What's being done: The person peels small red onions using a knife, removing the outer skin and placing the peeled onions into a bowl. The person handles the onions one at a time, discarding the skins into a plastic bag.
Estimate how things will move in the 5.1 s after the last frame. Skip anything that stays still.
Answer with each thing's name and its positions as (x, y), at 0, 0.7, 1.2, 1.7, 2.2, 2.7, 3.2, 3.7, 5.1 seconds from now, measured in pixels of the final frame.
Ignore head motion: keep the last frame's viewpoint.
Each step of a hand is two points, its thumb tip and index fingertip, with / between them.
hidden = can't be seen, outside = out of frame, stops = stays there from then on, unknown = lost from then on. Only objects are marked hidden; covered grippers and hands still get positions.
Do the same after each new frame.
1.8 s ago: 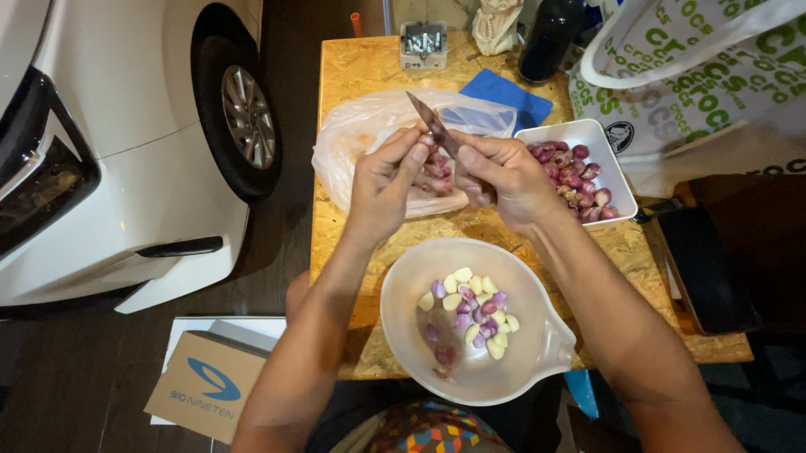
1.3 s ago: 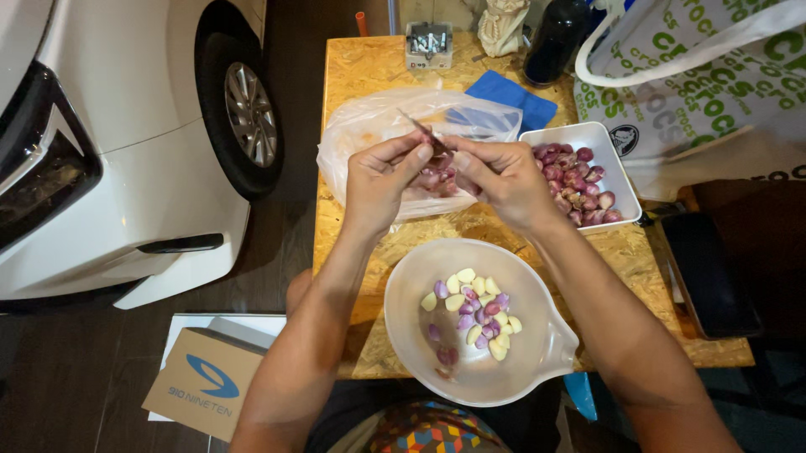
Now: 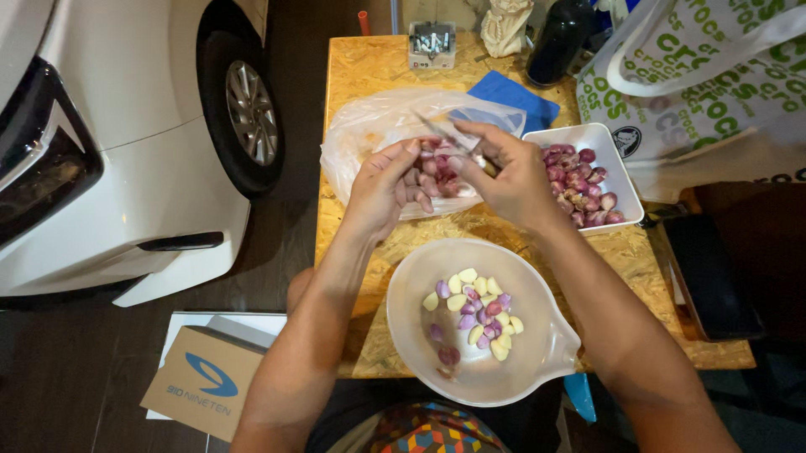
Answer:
small kitchen knife: (452, 140) (424, 154) (440, 142) (437, 142) (440, 140) (456, 125) (452, 160) (477, 144) (483, 124)
small pale purple onion: (416, 148) (412, 156) (427, 151) (432, 153) (442, 163) (433, 158) (431, 161) (434, 159) (451, 165)
left hand: (410, 147)/(432, 148) (412, 149)/(429, 156) (417, 147)/(438, 151) (421, 152)/(438, 152) (433, 171)/(441, 151) (428, 164)/(432, 148) (427, 160)/(442, 155) (421, 150)/(431, 150) (447, 175)/(451, 161)
right hand: (452, 163)/(451, 133) (455, 171)/(437, 140) (464, 159)/(445, 144) (462, 159)/(444, 145) (464, 155)/(444, 146) (465, 154)/(455, 126) (452, 169)/(459, 134) (457, 201)/(449, 168) (460, 164)/(457, 163)

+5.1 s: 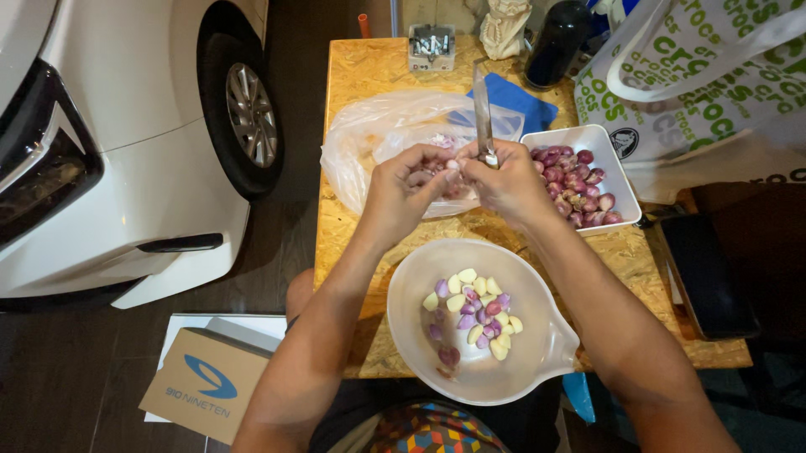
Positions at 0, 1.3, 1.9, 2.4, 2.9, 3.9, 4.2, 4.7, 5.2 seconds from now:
small kitchen knife: (484, 123) (431, 151) (433, 142) (445, 140) (443, 140) (445, 135) (447, 129) (436, 143) (440, 136)
small pale purple onion: (452, 165) (432, 154) (433, 150) (436, 152) (436, 151) stops
left hand: (448, 175)/(452, 161) (424, 153)/(434, 147) (430, 155)/(433, 136) (433, 163)/(437, 142) (433, 160)/(427, 136) (428, 158)/(429, 143) (423, 157)/(421, 139) stops
right hand: (461, 163)/(458, 162) (455, 169)/(436, 141) (459, 167)/(439, 136) (474, 156)/(452, 151) (470, 158)/(446, 144) (466, 155)/(446, 135) (464, 154)/(448, 126) (459, 161)/(437, 140) (459, 158)/(441, 138)

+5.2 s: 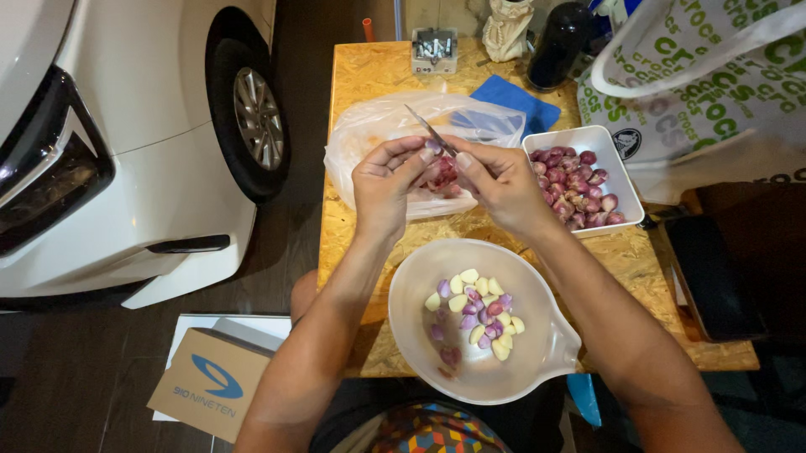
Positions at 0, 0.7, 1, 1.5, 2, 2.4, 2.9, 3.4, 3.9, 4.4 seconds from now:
small kitchen knife: (438, 138) (438, 141) (440, 143) (442, 144) (461, 134) (487, 146) (472, 134) (466, 134) (488, 143) (437, 137)
small pale purple onion: (432, 147) (427, 146) (427, 148) (428, 150) (409, 144) hidden hidden hidden hidden (521, 305)
small dark red onion: (450, 355) (450, 355) (450, 355) (450, 355) (450, 355) (450, 355) (460, 309) (473, 252) (421, 156) (420, 139)
left hand: (421, 154)/(419, 141) (421, 153)/(424, 138) (421, 151)/(428, 138) (417, 151)/(426, 140) (396, 144)/(407, 131) (452, 202)/(457, 179) (455, 357)/(458, 333) (456, 269)/(467, 248) (422, 166)/(413, 145) (408, 131)/(421, 134)
right hand: (457, 160)/(439, 140) (460, 161)/(442, 145) (466, 161)/(446, 147) (465, 159)/(444, 151) (480, 146)/(455, 137) (484, 154)/(476, 139) (479, 150)/(477, 141) (460, 160)/(474, 137) (459, 160)/(464, 137) (463, 163)/(453, 123)

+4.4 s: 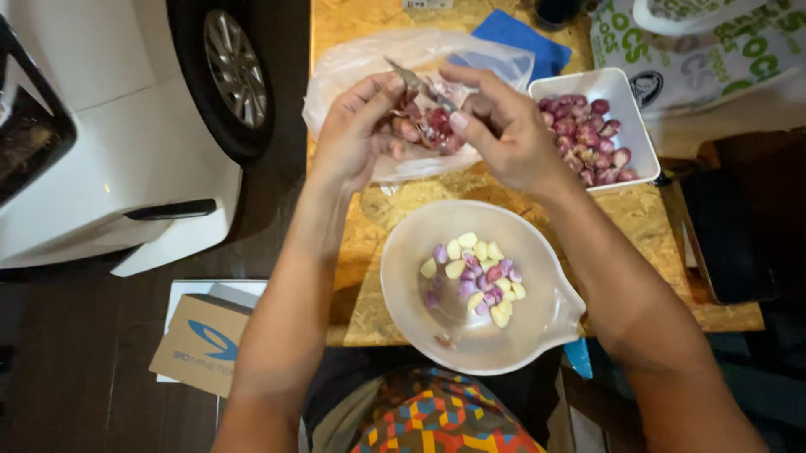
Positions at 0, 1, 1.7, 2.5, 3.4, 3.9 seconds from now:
small kitchen knife: (426, 91) (419, 102) (424, 105) (433, 74) (446, 87) (419, 99)
small dark red onion: (405, 93) (418, 100) (423, 98) (426, 91) (411, 94) (421, 102)
left hand: (394, 85)/(409, 88) (409, 109)/(423, 97) (418, 110)/(430, 88) (411, 98)/(431, 75) (409, 109)/(407, 82) (421, 110)/(423, 86)
right hand: (454, 120)/(444, 74) (445, 126)/(429, 77) (452, 130)/(433, 85) (462, 98)/(441, 75) (451, 117)/(447, 70) (445, 120)/(426, 82)

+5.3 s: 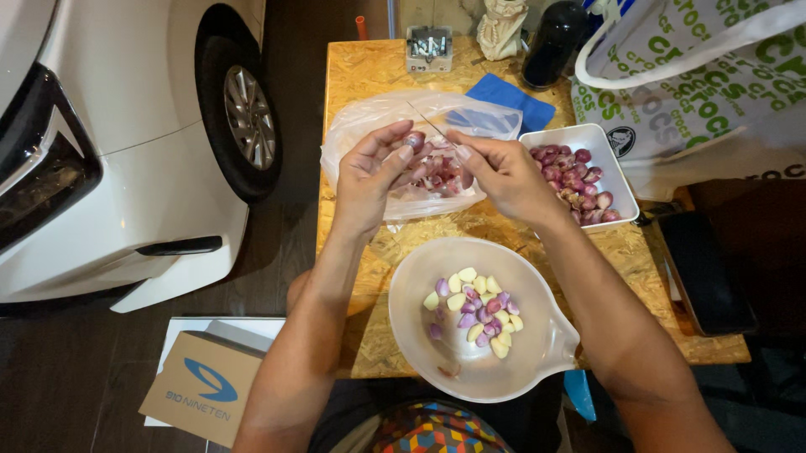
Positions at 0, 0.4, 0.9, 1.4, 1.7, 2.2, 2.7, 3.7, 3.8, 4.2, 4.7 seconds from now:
small kitchen knife: (440, 131) (441, 132) (422, 148) (428, 148) (428, 148) (424, 142) (438, 134) (440, 122) (444, 124) (422, 146) (434, 136)
left hand: (407, 149)/(410, 127) (418, 159)/(415, 133) (411, 154)/(412, 128) (419, 156)/(420, 127) (420, 154)/(423, 134) (424, 157)/(423, 131) (422, 160)/(419, 131) (410, 157)/(412, 137) (411, 156)/(411, 134) (414, 155)/(415, 131) (421, 158)/(418, 131)
right hand: (461, 154)/(445, 139) (455, 159)/(445, 128) (447, 168)/(434, 130) (454, 167)/(435, 132) (456, 164)/(436, 129) (449, 160)/(436, 132) (463, 152)/(436, 141) (459, 149)/(444, 124) (458, 147)/(443, 122) (447, 168)/(432, 129) (451, 158)/(435, 133)

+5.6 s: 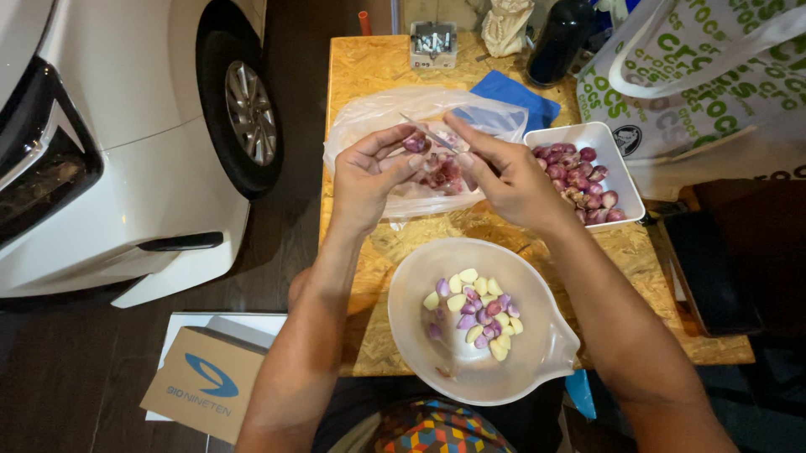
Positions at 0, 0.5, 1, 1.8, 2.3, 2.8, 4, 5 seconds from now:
small kitchen knife: (438, 138) (423, 147) (437, 134) (423, 144) (419, 140) (441, 129) (430, 148) (446, 128)
right hand: (462, 160)/(449, 120) (450, 168)/(433, 132) (456, 149)/(438, 130) (450, 168)/(435, 128) (449, 166)/(435, 132) (466, 150)/(443, 132) (455, 167)/(439, 124) (467, 153)/(446, 123)

